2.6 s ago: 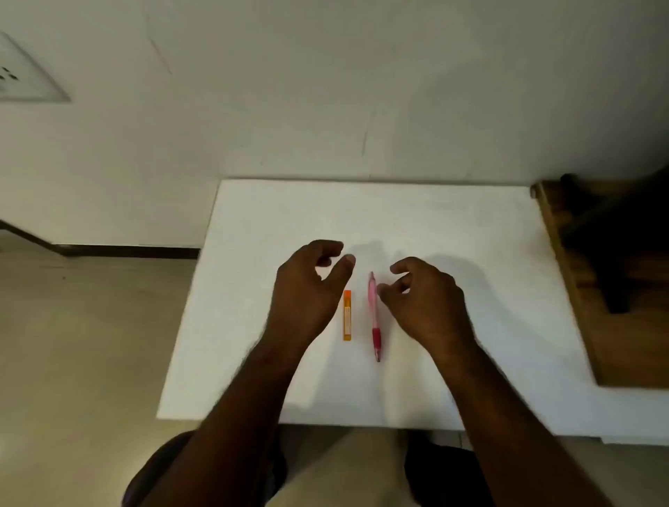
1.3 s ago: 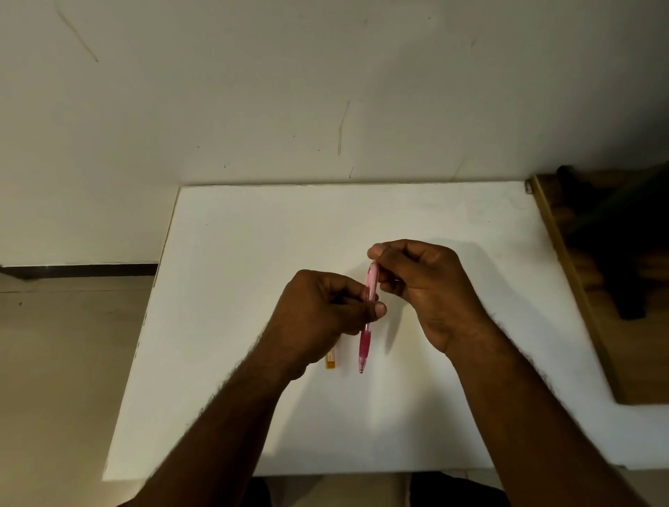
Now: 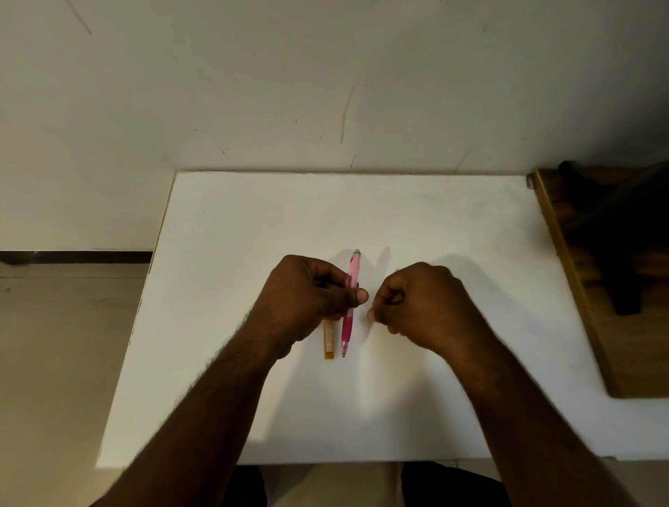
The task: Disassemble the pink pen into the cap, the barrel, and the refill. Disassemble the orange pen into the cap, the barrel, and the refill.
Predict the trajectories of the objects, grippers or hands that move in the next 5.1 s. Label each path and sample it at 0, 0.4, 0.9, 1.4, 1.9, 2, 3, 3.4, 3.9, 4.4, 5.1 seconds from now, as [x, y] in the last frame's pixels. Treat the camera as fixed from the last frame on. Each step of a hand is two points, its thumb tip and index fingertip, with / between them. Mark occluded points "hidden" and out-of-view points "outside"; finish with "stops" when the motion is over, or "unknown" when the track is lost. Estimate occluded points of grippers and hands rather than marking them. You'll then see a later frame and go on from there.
pink mechanical pencil: [350, 303] [353, 306] [361, 311] [366, 316] [377, 308] stops
small pink pencil cap: [370, 317] [383, 298] [398, 276] stops
tiny gray eraser plug: [358, 252] [361, 254] [388, 262] [416, 271] [416, 271] [416, 271] [416, 271] [416, 271] [416, 271] [416, 271] hidden
orange lead case: [328, 338] [328, 338] [328, 338] [328, 338] [328, 338] [328, 338] [333, 306] [330, 294] [308, 284] [297, 277] [306, 267]
small orange cap: hidden hidden hidden hidden hidden hidden [342, 297] [355, 284] [354, 276] [319, 302] [325, 305]
left hand: [366, 295]/[353, 293] [368, 296]/[358, 294] [377, 305]/[364, 303] [384, 308]/[368, 306] [390, 295]/[375, 298] [387, 296]/[373, 300] [345, 311]/[324, 306] [345, 298]/[342, 289] [327, 283]/[323, 277] [319, 280]/[315, 271] [326, 277]/[330, 266]
right hand: [367, 310]/[376, 312] [360, 307]/[367, 303] [423, 273]/[421, 271] [421, 255]/[421, 256] [369, 321]/[395, 306] [369, 325]/[390, 309] [362, 276]/[377, 283] [356, 275]/[359, 271] [361, 274]/[362, 267] [321, 294]/[320, 287] [344, 276]/[337, 263]

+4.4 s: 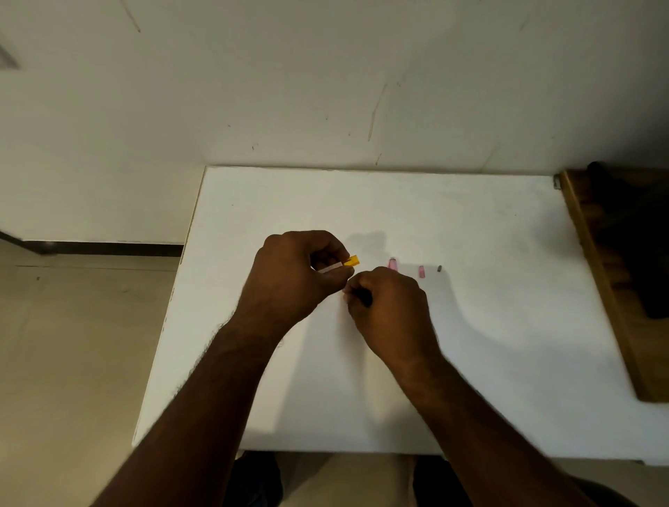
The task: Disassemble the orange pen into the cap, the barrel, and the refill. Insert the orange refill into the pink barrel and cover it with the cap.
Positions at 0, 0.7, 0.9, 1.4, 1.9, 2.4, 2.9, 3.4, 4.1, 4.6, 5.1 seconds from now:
orange lead case: [333, 267] [343, 257] [346, 256] [347, 258] [355, 255] [355, 256] [341, 253] [350, 271] [377, 271] stops
thin pencil lead: hidden hidden hidden [391, 256] [386, 256] [385, 247] [396, 242] [401, 238] [399, 245] [396, 233] [401, 233]
left hand: [349, 272]/[346, 262] [356, 269]/[360, 258] [356, 267]/[361, 255] [357, 266]/[357, 255] [366, 261]/[366, 253] [364, 262]/[366, 256] [353, 252]/[354, 249] [359, 274]/[355, 261] [390, 249]/[381, 236] [377, 238]/[379, 241] [382, 233]/[383, 233]
right hand: [349, 286]/[347, 280] [373, 269]/[367, 255] [372, 270]/[365, 256] [377, 263]/[378, 248] [393, 243]/[405, 230] [397, 236]/[406, 218] [415, 230]/[423, 214] [425, 231]/[433, 217] [415, 237]/[424, 218] [430, 221]/[422, 214] [402, 235]/[397, 234]

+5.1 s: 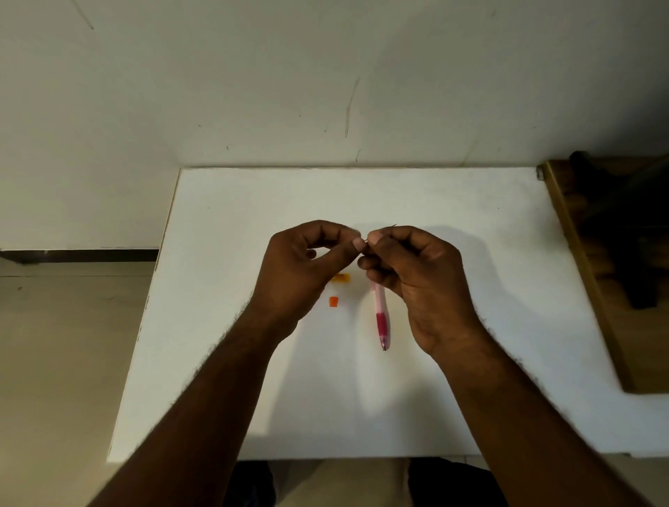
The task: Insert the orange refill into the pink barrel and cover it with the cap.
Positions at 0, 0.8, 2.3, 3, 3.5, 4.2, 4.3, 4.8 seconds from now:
pink mechanical pencil: [379, 304] [384, 293] [361, 242] [351, 243] [352, 248] stops
tiny gray eraser plug: hidden hidden hidden [426, 268] [423, 266] [405, 226] [403, 226] [400, 235]
thin pencil lead: [375, 236] [437, 225] [419, 208] hidden hidden hidden hidden hidden
left hand: [355, 236]/[357, 237] [394, 294]/[370, 305] [358, 249]/[354, 235] [348, 247]/[347, 238] [352, 253]/[349, 247] [358, 254]/[355, 247] [357, 254]/[354, 248] [350, 252]/[352, 248]
right hand: [376, 238]/[371, 237] [438, 222]/[435, 227] [415, 218]/[407, 216] [440, 258]/[436, 252] [432, 266]/[429, 271] [415, 232]/[412, 226] [415, 234]/[411, 226] [410, 240]/[405, 235]

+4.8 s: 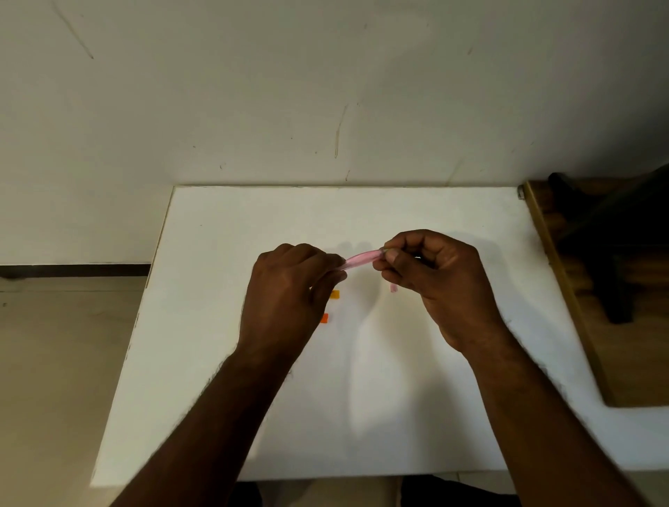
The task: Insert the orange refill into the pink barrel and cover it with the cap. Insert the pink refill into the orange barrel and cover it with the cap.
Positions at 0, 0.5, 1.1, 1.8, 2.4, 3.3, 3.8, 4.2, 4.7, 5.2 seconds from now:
pink mechanical pencil: [341, 266] [338, 269] [337, 273] [338, 272] [334, 274] [362, 275] [374, 298] [373, 301] [378, 310] [378, 310]
small pink pencil cap: [393, 287] [393, 287] [389, 274] [384, 257] [380, 261] [379, 240] [370, 252] stops
orange lead case: [334, 295] [334, 295] [334, 295] [334, 295] [334, 295] [334, 295] [334, 295] [334, 295] [334, 295] [309, 297]
small orange cap: [324, 318] [324, 318] [324, 318] [324, 318] [324, 318] [324, 318] [324, 318] [324, 318] [321, 319] [355, 279]
left hand: [336, 268]/[338, 264] [334, 269]/[335, 264] [336, 274]/[337, 273] [335, 274]/[336, 271] [333, 274]/[335, 273] [373, 292]/[362, 279] [308, 261]/[310, 256] [300, 267]/[305, 260] [301, 271]/[305, 262] [323, 299]/[319, 276]
right hand: [394, 256]/[389, 251] [406, 259]/[406, 253] [395, 274]/[387, 264] [393, 257]/[390, 246] [388, 264]/[382, 253] [364, 270]/[370, 272] [377, 284]/[378, 279] [374, 278]/[380, 274] [323, 313]/[326, 315] [356, 280]/[360, 270]

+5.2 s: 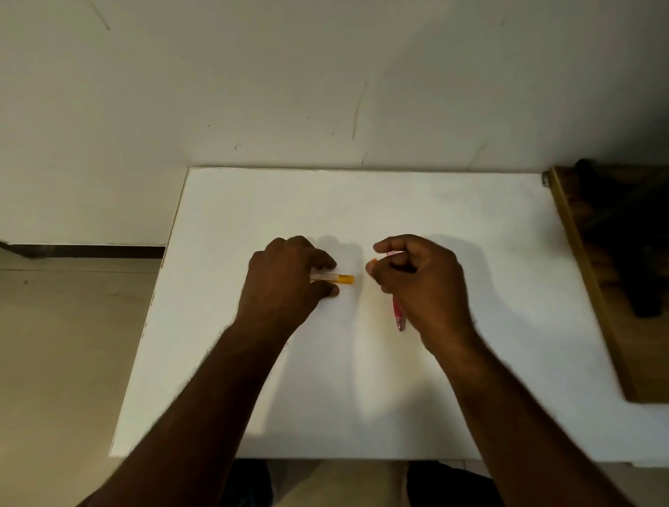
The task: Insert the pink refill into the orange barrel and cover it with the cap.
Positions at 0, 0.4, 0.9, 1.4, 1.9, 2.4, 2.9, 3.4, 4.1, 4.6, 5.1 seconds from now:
pink mechanical pencil: [397, 303] [397, 303] [397, 303] [397, 303] [397, 303] [397, 303] [397, 303] [391, 285] [431, 232] [446, 225] [446, 227]
small pink pencil cap: [389, 240] [389, 240] [389, 240] [389, 240] [389, 240] [389, 240] [389, 240] [390, 241] [497, 211] [504, 208] [505, 208]
orange lead case: [328, 277] [344, 260] [351, 256] [346, 265] [346, 256] [331, 267] [331, 278] [331, 287] stops
small orange cap: [371, 263] [385, 249] [380, 249] [375, 257] [353, 243] [335, 255] [330, 262] stops
left hand: [338, 283]/[334, 260] [347, 262]/[345, 257] [359, 257]/[355, 251] [362, 264]/[357, 259] [352, 256]/[345, 259] [342, 271]/[335, 267] [339, 276]/[329, 274] [326, 229]/[320, 250] [298, 206]/[317, 224] [299, 198]/[334, 204] [276, 196]/[321, 205]
right hand: [373, 265]/[377, 254] [390, 252]/[391, 239] [384, 250]/[384, 239] [376, 256]/[378, 245] [330, 293]/[357, 224] [320, 301]/[338, 236] [324, 308]/[331, 243] [385, 266]/[405, 245] [477, 206]/[455, 211] [507, 196]/[469, 227] [511, 199]/[467, 226]

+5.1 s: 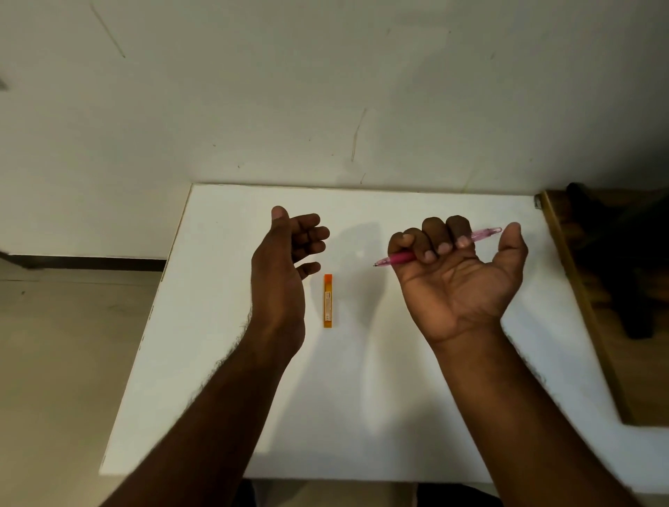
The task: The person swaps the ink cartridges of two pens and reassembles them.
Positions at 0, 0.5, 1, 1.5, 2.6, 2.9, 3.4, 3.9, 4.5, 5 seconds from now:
left hand: [276, 214]/[319, 223] [279, 213]/[325, 223] [283, 211]/[328, 222] [285, 214]/[328, 223] [288, 213]/[330, 224] [289, 214]/[330, 224] [289, 213]/[331, 225] [289, 213]/[333, 226] stops
right hand: [502, 221]/[460, 246] [492, 226]/[458, 252] [487, 225]/[452, 250] [493, 227]/[459, 249] [499, 228]/[468, 251] [491, 227]/[463, 251] stops

